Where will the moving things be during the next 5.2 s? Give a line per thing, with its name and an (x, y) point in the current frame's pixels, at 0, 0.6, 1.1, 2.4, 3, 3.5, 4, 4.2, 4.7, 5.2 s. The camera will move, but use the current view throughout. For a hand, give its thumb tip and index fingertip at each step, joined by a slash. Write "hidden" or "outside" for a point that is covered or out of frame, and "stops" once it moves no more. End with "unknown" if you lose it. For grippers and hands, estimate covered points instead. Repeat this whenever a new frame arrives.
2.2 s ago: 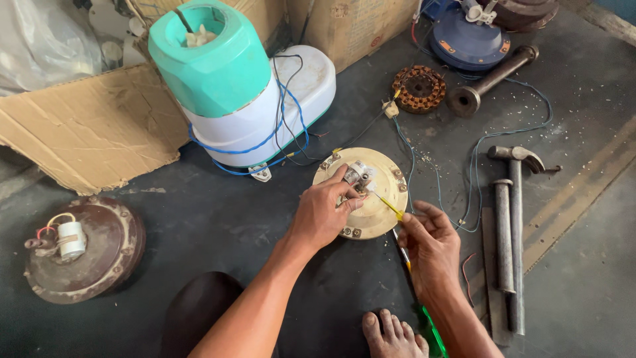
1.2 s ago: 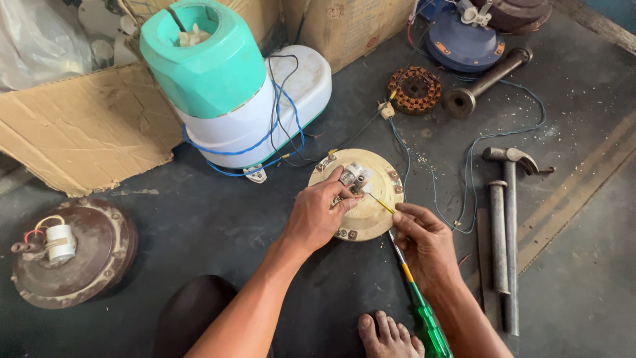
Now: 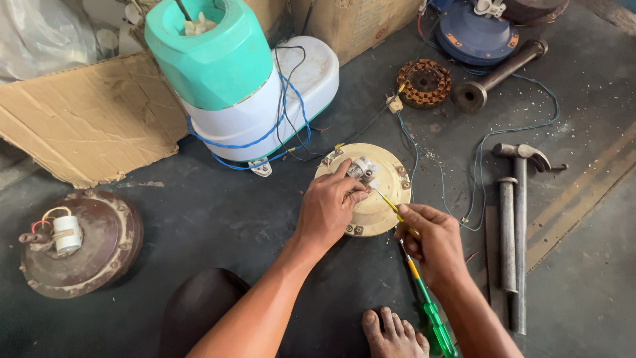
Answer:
right hand: (403, 212)/(397, 213) (393, 215)/(396, 206) (392, 215)/(396, 209) (392, 213)/(392, 206) (392, 212)/(397, 206) (392, 212)/(394, 206) (390, 213)/(390, 209) stops

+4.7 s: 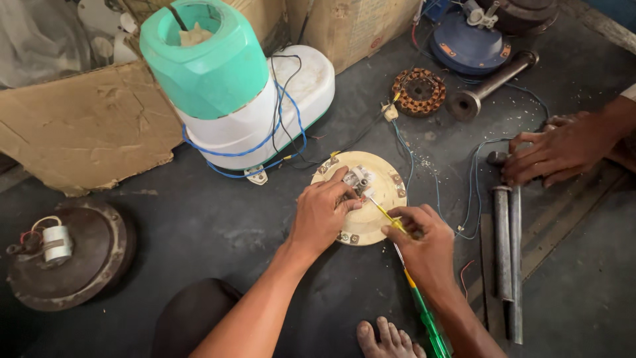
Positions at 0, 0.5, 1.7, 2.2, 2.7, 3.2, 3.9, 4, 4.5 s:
small yellow tester screwdriver: (393, 221) (394, 220) (390, 229) (408, 233) (413, 214) (428, 218) (413, 231) (405, 233) (413, 236)
left hand: (359, 205)/(351, 199) (358, 207)/(351, 201) (360, 206)/(351, 199) (333, 210)/(334, 196) (337, 211)/(333, 208) (328, 212)/(325, 208) (366, 216)/(362, 210) (363, 214)/(359, 209) (343, 190)/(336, 188)
right hand: (389, 225)/(393, 212) (385, 223)/(392, 211) (392, 216)/(382, 223) (382, 241)/(388, 229) (393, 212)/(399, 206) (397, 222)/(397, 218) (385, 229)/(386, 227) (384, 231)/(386, 229) (390, 235)/(391, 238)

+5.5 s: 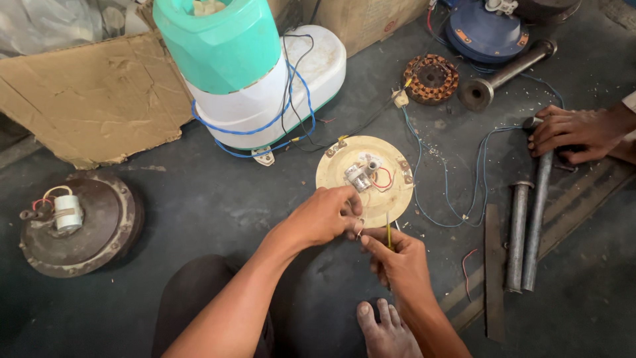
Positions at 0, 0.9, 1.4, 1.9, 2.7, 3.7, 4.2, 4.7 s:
small yellow tester screwdriver: (390, 240) (398, 230) (391, 243) (398, 240) (428, 228) (410, 223) (403, 241) (397, 237)
left hand: (358, 223)/(355, 213) (369, 215)/(361, 222) (373, 219)/(374, 218) (363, 223)/(355, 216) (362, 214)/(361, 212) (368, 209)/(383, 205) (378, 215)/(384, 209) (375, 211)/(377, 207)
right hand: (367, 237)/(362, 239) (378, 229)/(379, 232) (364, 240)/(362, 240) (369, 237)/(372, 237) (402, 220)/(408, 207) (391, 218)/(396, 211) (394, 217)/(388, 223) (384, 228)/(389, 216)

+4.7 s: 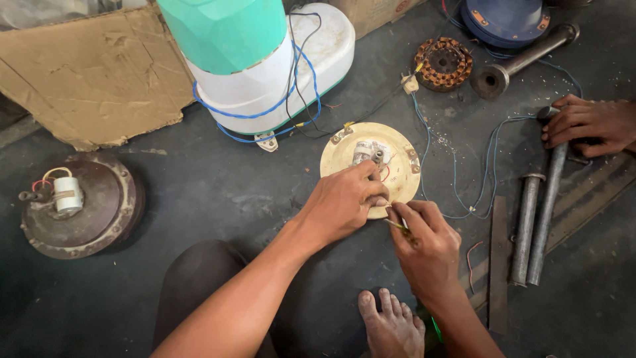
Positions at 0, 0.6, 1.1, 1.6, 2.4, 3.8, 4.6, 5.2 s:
small yellow tester screwdriver: (402, 229) (406, 227) (410, 224) (410, 218) (402, 223) (399, 210) (390, 208) (397, 199)
left hand: (380, 201)/(383, 197) (380, 199)/(384, 195) (378, 198)/(383, 195) (379, 200)/(383, 196) (379, 207)/(383, 200) (365, 182)/(363, 173) (362, 182)/(359, 175) (367, 187)/(366, 180)
right hand: (390, 219)/(395, 207) (391, 215)/(398, 204) (394, 205)/(388, 205) (395, 205)/(394, 203) (388, 212)/(392, 204) (395, 218)/(402, 198) (399, 204)/(387, 196) (402, 204)/(399, 194)

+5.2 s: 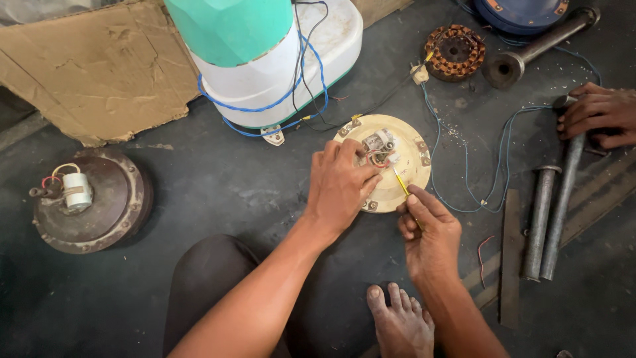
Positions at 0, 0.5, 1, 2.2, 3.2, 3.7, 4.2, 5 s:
right hand: (412, 198)/(409, 188) (410, 197)/(404, 190) (411, 196)/(401, 195) (394, 201)/(403, 186) (400, 198)/(396, 188) (402, 197)/(394, 193) (397, 197)/(399, 192) (409, 202)/(414, 197)

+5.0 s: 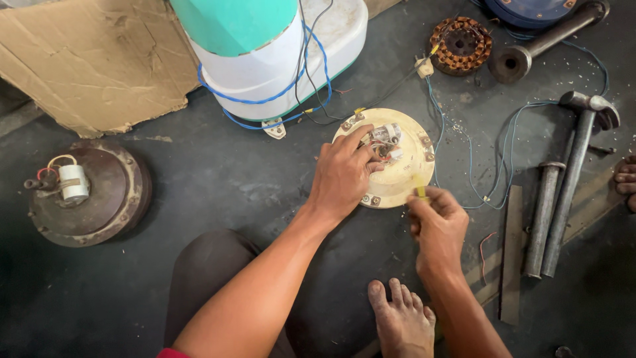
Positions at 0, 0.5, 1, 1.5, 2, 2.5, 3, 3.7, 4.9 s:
cream ceiling fan motor: (384, 158) (384, 157) (389, 149) (374, 128) (378, 132) (387, 156) (393, 153) (397, 164) (394, 153)
small yellow tester screwdriver: (421, 192) (432, 182) (436, 158) (422, 118) (426, 126) (443, 140) (444, 159) (443, 107) (476, 117)
left hand: (379, 166)/(376, 157) (380, 166)/(375, 159) (370, 141)/(361, 133) (340, 116)/(336, 120) (343, 120)/(337, 122) (349, 134)/(348, 135) (352, 124)/(352, 128) (380, 134)/(378, 135) (327, 122)/(339, 134)
right hand: (412, 198)/(417, 193) (420, 177)/(414, 186) (418, 150)/(432, 146) (391, 105)/(425, 94) (395, 118)/(418, 103) (404, 139)/(418, 129) (431, 179)/(440, 125) (447, 116)/(456, 116) (448, 114)/(478, 82)

